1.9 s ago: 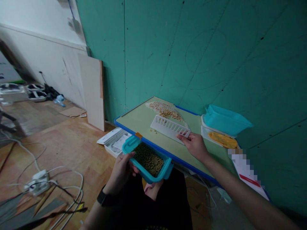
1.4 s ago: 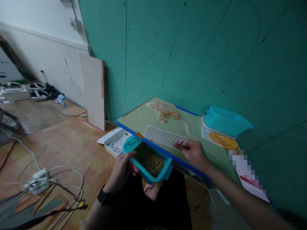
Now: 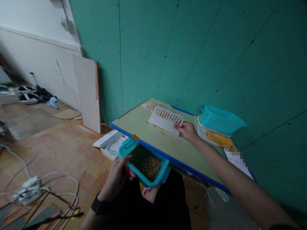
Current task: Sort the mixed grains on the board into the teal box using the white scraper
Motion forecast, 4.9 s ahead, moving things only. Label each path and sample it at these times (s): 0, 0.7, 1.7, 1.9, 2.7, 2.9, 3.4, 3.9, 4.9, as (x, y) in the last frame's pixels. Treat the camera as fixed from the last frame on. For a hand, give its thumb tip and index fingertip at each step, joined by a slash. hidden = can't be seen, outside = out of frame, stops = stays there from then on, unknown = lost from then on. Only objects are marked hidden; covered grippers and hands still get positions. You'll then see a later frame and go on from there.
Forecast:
teal plastic box with beans: (144, 162) (145, 162) (145, 163) (145, 163) (145, 164) (145, 163) (141, 163) (141, 164) (134, 159)
white slotted scraper: (166, 121) (163, 122) (163, 129) (170, 132) (167, 149) (168, 137) (164, 135) (162, 135) (159, 119)
left hand: (132, 155)/(132, 172) (133, 155)/(132, 172) (133, 155)/(132, 171) (134, 157)/(133, 172) (135, 157)/(134, 172) (134, 157)/(133, 173) (130, 155)/(128, 171) (129, 155)/(128, 169) (125, 153)/(123, 165)
right hand: (172, 125)/(173, 127) (170, 126)/(170, 128) (171, 134)/(170, 135) (179, 137)/(178, 138) (175, 156)/(172, 155) (174, 146)/(172, 147) (171, 143)/(169, 144) (170, 141)/(168, 142) (164, 124)/(164, 125)

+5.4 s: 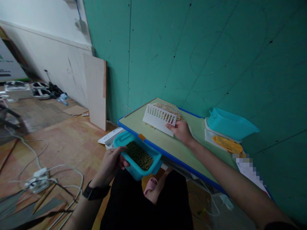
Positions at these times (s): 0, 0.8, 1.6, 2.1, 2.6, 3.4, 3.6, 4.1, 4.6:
white slotted scraper: (160, 119) (164, 123) (159, 129) (156, 131) (166, 122) (165, 124) (162, 125) (155, 135) (135, 132)
right hand: (164, 125)/(164, 125) (169, 128)/(169, 129) (165, 135)/(164, 138) (162, 140)/(160, 142) (171, 129)/(170, 132) (171, 129)/(171, 133) (169, 131)/(168, 134) (164, 141)/(161, 143) (149, 145)/(144, 140)

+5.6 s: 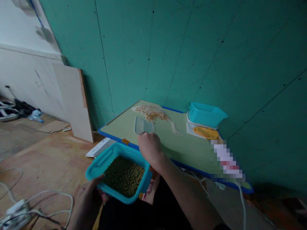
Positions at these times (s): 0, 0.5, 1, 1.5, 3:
teal plastic box with beans: (120, 173) (120, 173) (120, 172) hidden (129, 159)
white slotted scraper: (144, 127) (147, 129) (162, 125) (166, 120) (151, 113)
pile of mixed grains: (152, 114) (152, 114) (152, 114) (150, 113) (147, 119)
right hand: (144, 137)/(142, 141) (149, 140)/(147, 142) (165, 135)/(163, 137) (170, 129)/(169, 133) (156, 116)/(157, 118)

